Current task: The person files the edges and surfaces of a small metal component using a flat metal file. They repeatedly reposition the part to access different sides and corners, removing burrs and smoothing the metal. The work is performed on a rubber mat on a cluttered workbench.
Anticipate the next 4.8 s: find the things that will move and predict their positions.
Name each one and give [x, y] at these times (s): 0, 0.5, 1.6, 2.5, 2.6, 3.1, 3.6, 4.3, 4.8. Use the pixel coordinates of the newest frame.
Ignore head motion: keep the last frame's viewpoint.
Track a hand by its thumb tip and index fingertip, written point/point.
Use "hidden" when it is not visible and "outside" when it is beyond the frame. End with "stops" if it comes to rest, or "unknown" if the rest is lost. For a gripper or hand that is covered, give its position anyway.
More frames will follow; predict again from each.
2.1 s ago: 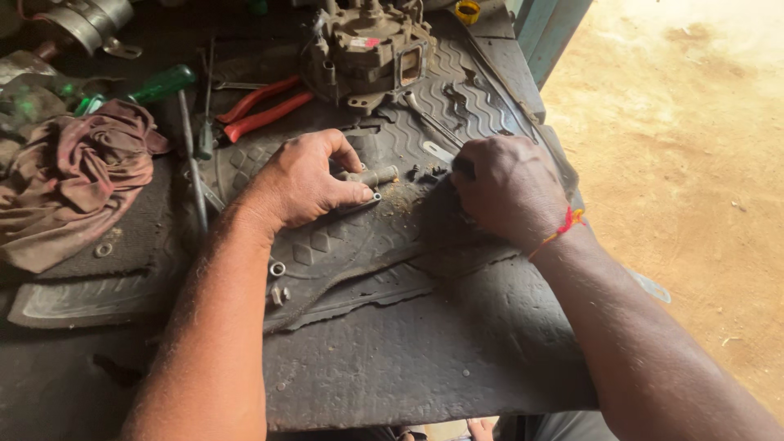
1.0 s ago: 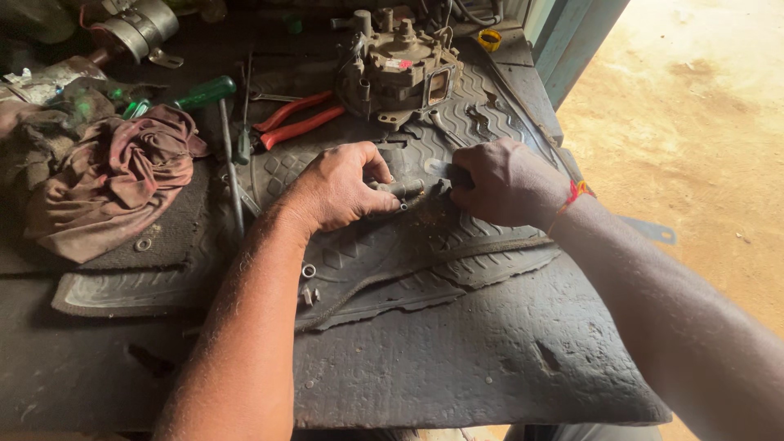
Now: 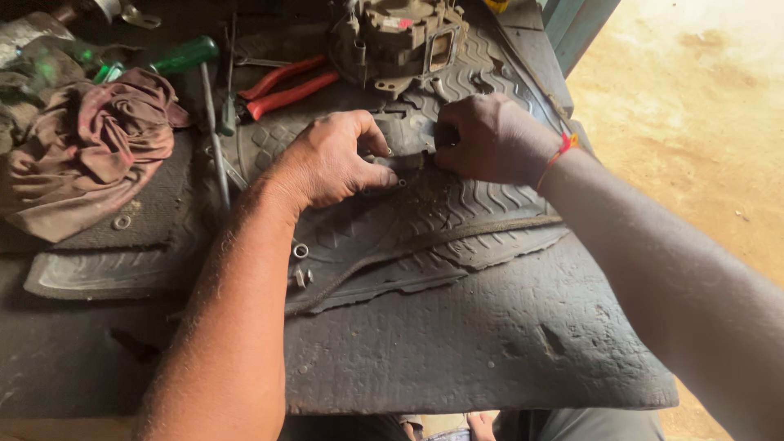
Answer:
long flat metal file blade: hidden hidden hidden [563, 135] [567, 152] [539, 193] [530, 193] [528, 195] [540, 192]
bunch of small dark screws: [445, 138] [446, 146] [472, 62] [476, 73] [475, 75] [464, 85] stops
left hand: [390, 182]/[378, 154] [391, 184]/[378, 157] [386, 182]/[374, 155] [394, 172]/[380, 143] [400, 173]/[382, 144] [405, 172]/[382, 147] [408, 167]/[387, 145] [401, 159]/[382, 143] [403, 187]/[380, 139]
right hand: [436, 154]/[452, 141] [440, 172]/[458, 152] [455, 89]/[474, 77] [443, 92]/[473, 70] [441, 107]/[460, 91] [423, 137]/[422, 131] [425, 136]/[417, 132] [430, 129]/[421, 121] [439, 147]/[444, 121]

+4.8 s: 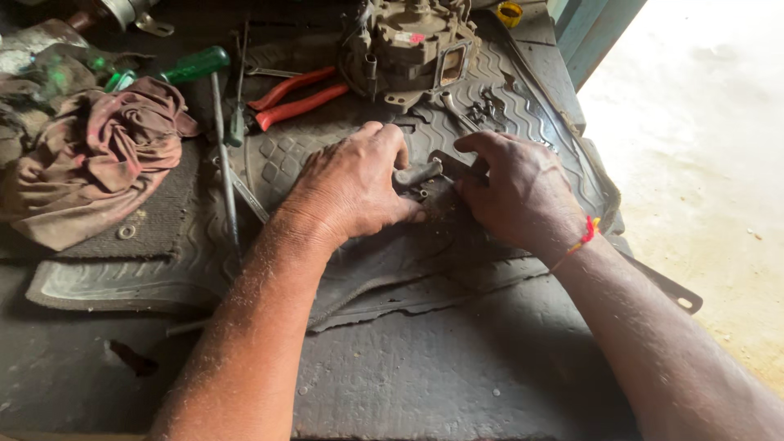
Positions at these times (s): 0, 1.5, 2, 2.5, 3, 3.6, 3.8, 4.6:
small metal flanged pipe fitting: [412, 180] [408, 172] [389, 158] [388, 154] [396, 156] [404, 157] [396, 162] [401, 169]
long flat metal file blade: [565, 232] [557, 233] [537, 229] [531, 227] [534, 225] [530, 231] [530, 228] [527, 242]
left hand: [419, 213]/[396, 162] [426, 193]/[399, 177] [427, 161]/[398, 171] [424, 161]/[397, 165] [419, 156]/[389, 169] [408, 123]/[389, 164] [397, 125]/[387, 163] [397, 134]/[385, 152]
right hand: [457, 173]/[462, 146] [463, 175]/[439, 152] [459, 176]/[450, 152] [444, 166]/[426, 146] [443, 166]/[429, 149] [443, 160]/[425, 143] [450, 164]/[429, 143] [442, 167]/[426, 149]

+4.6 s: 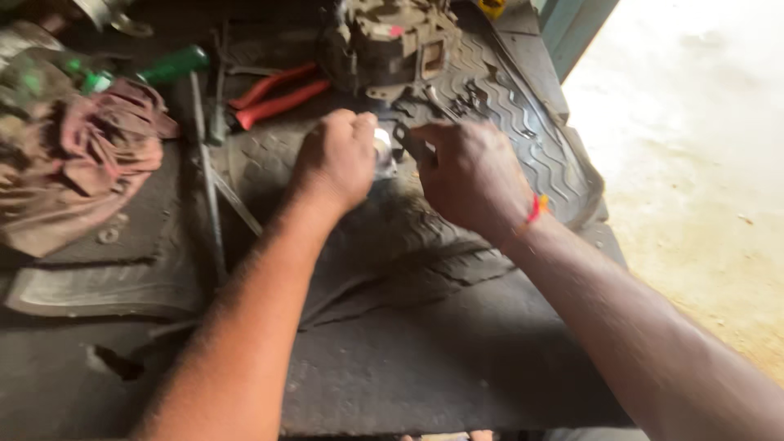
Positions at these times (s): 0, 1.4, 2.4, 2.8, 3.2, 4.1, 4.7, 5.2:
small metal flanged pipe fitting: [382, 151] [393, 147] [399, 158] [375, 150] [386, 148] [394, 147] [390, 156] [376, 153]
long flat metal file blade: [511, 219] [516, 213] [517, 203] [529, 201] [530, 200] [521, 204] [528, 199] [539, 214]
left hand: [377, 114]/[366, 133] [395, 126]/[374, 130] [410, 138]/[390, 139] [379, 123]/[370, 117] [403, 186]/[386, 124] [415, 169]/[386, 106] [401, 186]/[388, 122] [393, 185]/[369, 125]
right hand: [423, 146]/[406, 129] [417, 152]/[409, 137] [419, 146]/[420, 137] [442, 148]/[437, 109] [451, 143]/[441, 108] [430, 136]/[416, 121] [455, 136]/[445, 107] [485, 180]/[483, 166]

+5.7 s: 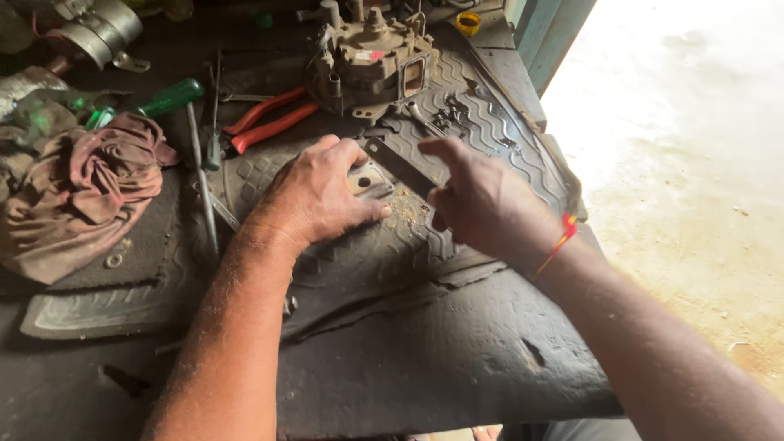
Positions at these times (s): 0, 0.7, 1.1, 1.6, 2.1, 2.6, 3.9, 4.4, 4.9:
small metal flanged pipe fitting: [369, 183] [371, 182] [370, 180] [373, 175] [372, 179] [371, 172] [372, 157] [369, 164] [376, 186]
long flat metal file blade: [478, 227] [478, 267] [475, 266] [458, 235] [459, 262] [454, 244] [455, 249] [460, 246] [466, 239]
left hand: [385, 217]/[363, 158] [392, 220]/[366, 163] [392, 212]/[367, 164] [390, 199]/[372, 173] [386, 190]/[369, 173] [388, 180]/[359, 176] [379, 164]/[370, 158] [378, 173]/[369, 163] [378, 185]/[369, 166]
right hand: [433, 187]/[425, 147] [441, 213]/[419, 169] [436, 212]/[410, 174] [434, 192]/[410, 153] [427, 204]/[404, 161] [426, 185]/[407, 146] [420, 187]/[402, 153] [426, 187]/[402, 154] [432, 181]/[415, 145]

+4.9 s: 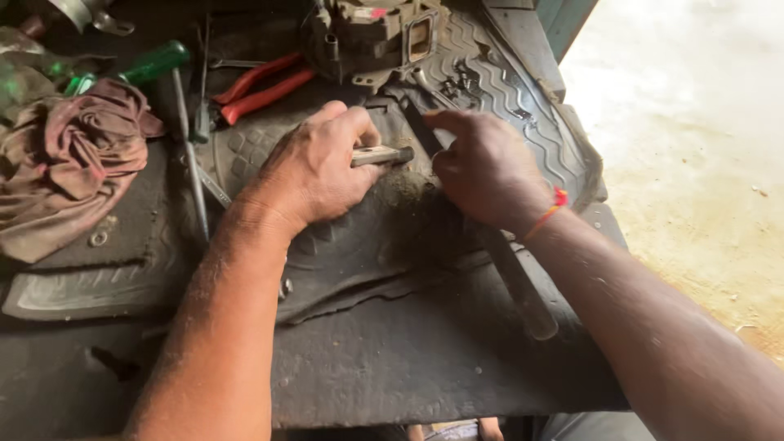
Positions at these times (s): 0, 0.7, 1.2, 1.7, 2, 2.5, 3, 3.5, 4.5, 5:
small metal flanged pipe fitting: [377, 156] [371, 149] [373, 152] [383, 150] [389, 153] [394, 149] [385, 140] [394, 152] [396, 155] [414, 152]
long flat metal file blade: [475, 214] [453, 218] [462, 227] [473, 212] [481, 227] [475, 217] [472, 219] [477, 223] [477, 217] [487, 215]
left hand: [380, 155]/[370, 133] [397, 186]/[381, 133] [396, 189]/[377, 132] [393, 180]/[385, 133] [398, 182]/[384, 145] [380, 166]/[403, 118] [382, 166]/[399, 117] [371, 167]/[413, 136] [392, 180]/[401, 129] [384, 150]/[436, 122]
right hand: [440, 150]/[421, 110] [430, 168]/[405, 122] [427, 163]/[408, 118] [449, 159]/[435, 115] [452, 169]/[430, 122] [447, 162]/[424, 114] [437, 161]/[421, 120] [447, 166]/[431, 120] [444, 160]/[429, 116] [440, 158]/[431, 126]

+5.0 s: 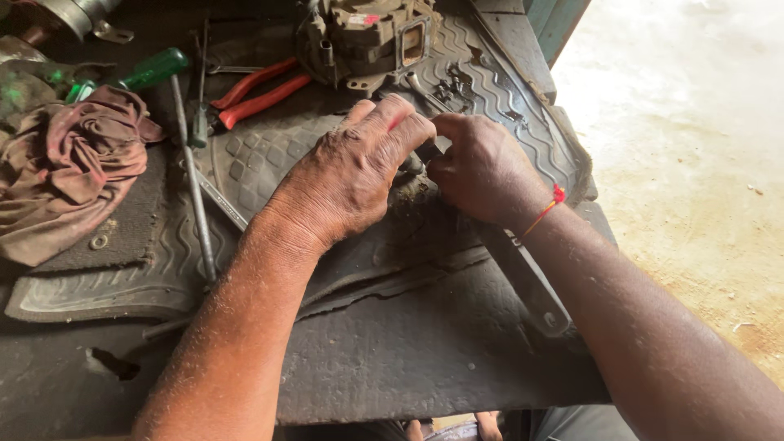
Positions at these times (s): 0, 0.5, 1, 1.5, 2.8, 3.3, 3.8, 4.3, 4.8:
small metal flanged pipe fitting: [410, 160] [397, 158] [401, 167] [383, 148] stops
long flat metal file blade: [483, 220] [477, 220] [477, 227] [465, 200] [556, 165] [514, 67] [509, 52] [504, 69] [494, 72]
left hand: [381, 160]/[431, 132] [399, 170]/[400, 135] [382, 163]/[410, 154] [395, 168]/[377, 152] [377, 177]/[389, 122] [366, 167]/[381, 116] [388, 181]/[386, 114] [382, 179]/[382, 122] [382, 179]/[381, 122]
right hand: [436, 166]/[427, 136] [440, 164]/[423, 127] [431, 161]/[412, 129] [439, 150]/[423, 105] [561, 46]/[535, 31] [490, 153]/[484, 156] [426, 117]/[438, 110] [416, 118]/[433, 110] [412, 130]/[428, 115]

